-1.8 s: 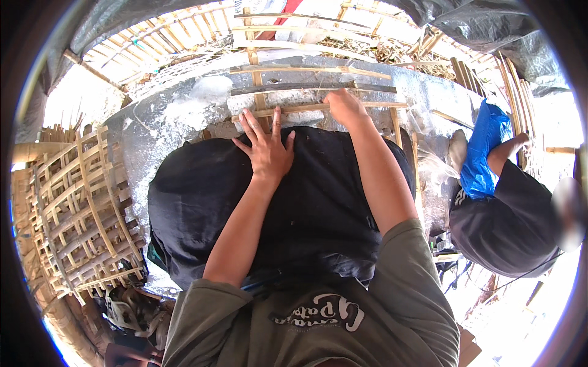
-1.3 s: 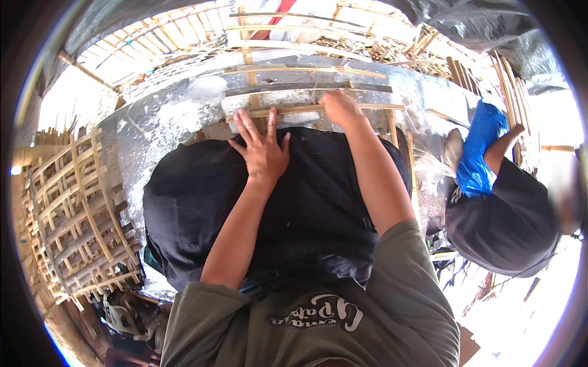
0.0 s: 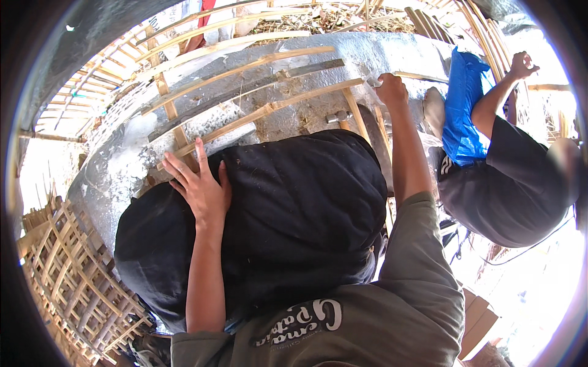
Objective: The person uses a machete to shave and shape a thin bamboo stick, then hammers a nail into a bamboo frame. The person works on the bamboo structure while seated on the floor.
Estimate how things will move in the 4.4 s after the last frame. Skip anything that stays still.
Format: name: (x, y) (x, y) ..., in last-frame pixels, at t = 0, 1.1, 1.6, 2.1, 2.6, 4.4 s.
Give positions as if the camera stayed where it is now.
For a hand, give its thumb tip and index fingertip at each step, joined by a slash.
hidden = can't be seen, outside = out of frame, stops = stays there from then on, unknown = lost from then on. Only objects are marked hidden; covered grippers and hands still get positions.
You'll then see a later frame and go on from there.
right hand: (377, 88)/(380, 80) (372, 98)/(371, 92) (369, 96)/(365, 92) (368, 96)/(365, 93) (377, 92)/(374, 93) (397, 82)/(398, 79)

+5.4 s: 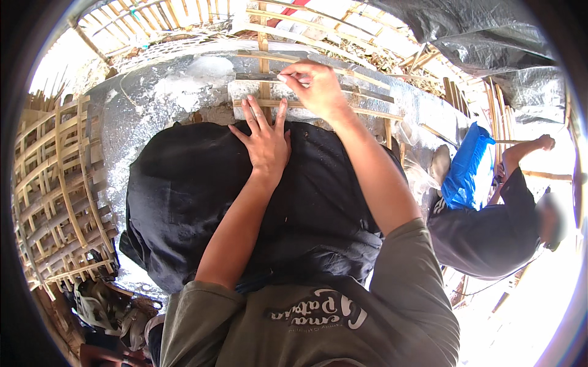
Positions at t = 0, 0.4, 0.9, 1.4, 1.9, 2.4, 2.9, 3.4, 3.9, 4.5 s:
small metal nail: (280, 77) (272, 91) (270, 98) stops
right hand: (283, 77)/(284, 72) (273, 93)/(273, 88) (271, 99)/(272, 94) (273, 99)/(274, 97) (272, 99)/(274, 96) (271, 99)/(273, 95) (271, 98)/(270, 95) (271, 99)/(270, 98) (272, 101)/(270, 99) (277, 101)/(272, 97)

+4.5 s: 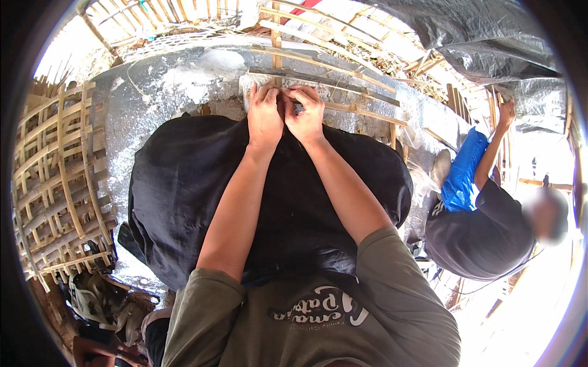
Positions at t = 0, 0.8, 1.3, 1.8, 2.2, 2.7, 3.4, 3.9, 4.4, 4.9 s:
left hand: (279, 98)/(279, 91) (279, 104)/(274, 92) (277, 100)/(277, 94) (275, 98)/(276, 93) (277, 98)/(276, 95) (277, 97)/(277, 96) (279, 96)/(277, 96) (272, 95)/(271, 95) (267, 94)/(267, 96) (272, 95)/(271, 97)
right hand: (288, 97)/(285, 93) (287, 97)/(284, 95) (282, 95)/(283, 95) (281, 95)/(283, 95) (288, 100)/(284, 85) (292, 102)/(289, 85) (294, 89)/(298, 77) (435, 99)/(426, 86) (378, 183)/(380, 177) (374, 182)/(377, 177)

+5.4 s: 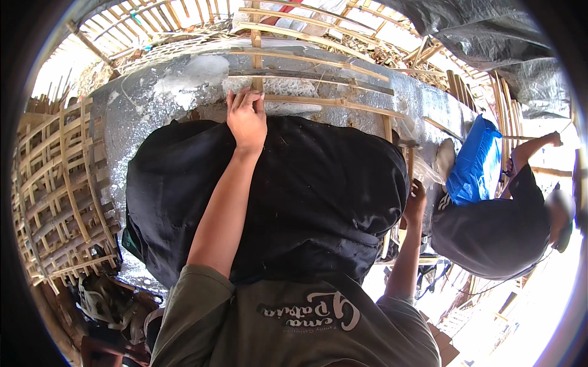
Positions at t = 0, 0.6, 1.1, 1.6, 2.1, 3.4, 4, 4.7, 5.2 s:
wooden-handled hammer: (411, 172) (408, 103) (290, 94) (286, 86) (284, 89) (287, 91) (306, 85) (315, 78) (309, 89)
right hand: (407, 185)/(409, 180) (396, 102)/(395, 94) (276, 96)/(286, 94) (264, 90)/(280, 88) (262, 93)/(277, 91) (276, 86)/(283, 98) (301, 71)/(295, 76) (323, 89)/(321, 78) (310, 98)/(312, 91)

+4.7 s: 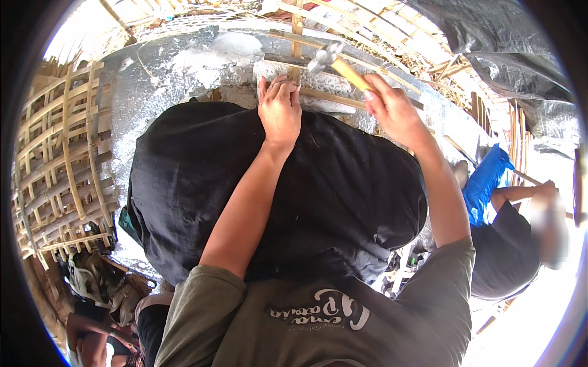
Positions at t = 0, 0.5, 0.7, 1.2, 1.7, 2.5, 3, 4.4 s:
wooden-handled hammer: (358, 81) (349, 91) (347, 92) (342, 99) (342, 99) (342, 99) (377, 79) (336, 74)
bamboo slat frame: (352, 55) (352, 55) (352, 55) (352, 55) (352, 55) (352, 55) (352, 55) (364, 65)
left hand: (294, 89)/(295, 89) (294, 89)/(295, 89) (294, 89)/(295, 89) (292, 90)/(293, 90) (294, 90)/(295, 91) (296, 89)/(296, 91) (298, 89)/(296, 91) (300, 95)/(287, 76)
right hand: (366, 94)/(365, 81) (349, 100)/(352, 93) (348, 103)/(349, 93) (344, 111)/(345, 98) (344, 111)/(345, 100) (346, 109)/(345, 96) (360, 91)/(373, 87) (311, 94)/(322, 53)

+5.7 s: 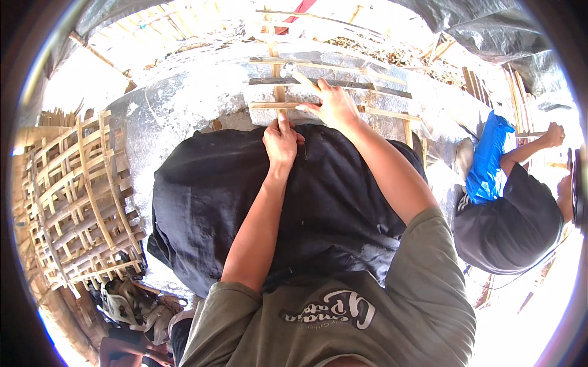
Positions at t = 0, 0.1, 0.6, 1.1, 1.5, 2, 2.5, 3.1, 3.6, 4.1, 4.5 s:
left hand: (282, 112)/(292, 128) (279, 110)/(291, 125) (278, 110)/(293, 123) (291, 113)/(258, 95) (288, 113)/(259, 93) (287, 116)/(266, 97) (289, 116)/(270, 99) (289, 117)/(271, 98) (297, 118)/(293, 98) (303, 127)/(298, 98) (303, 127)/(300, 97)
right hand: (302, 106)/(299, 73) (302, 103)/(300, 73) (299, 102)/(318, 86) (296, 104)/(313, 81) (297, 104)/(314, 83) (297, 105)/(315, 85) (301, 104)/(315, 89) (302, 105)/(313, 92) (302, 105)/(316, 91) stops

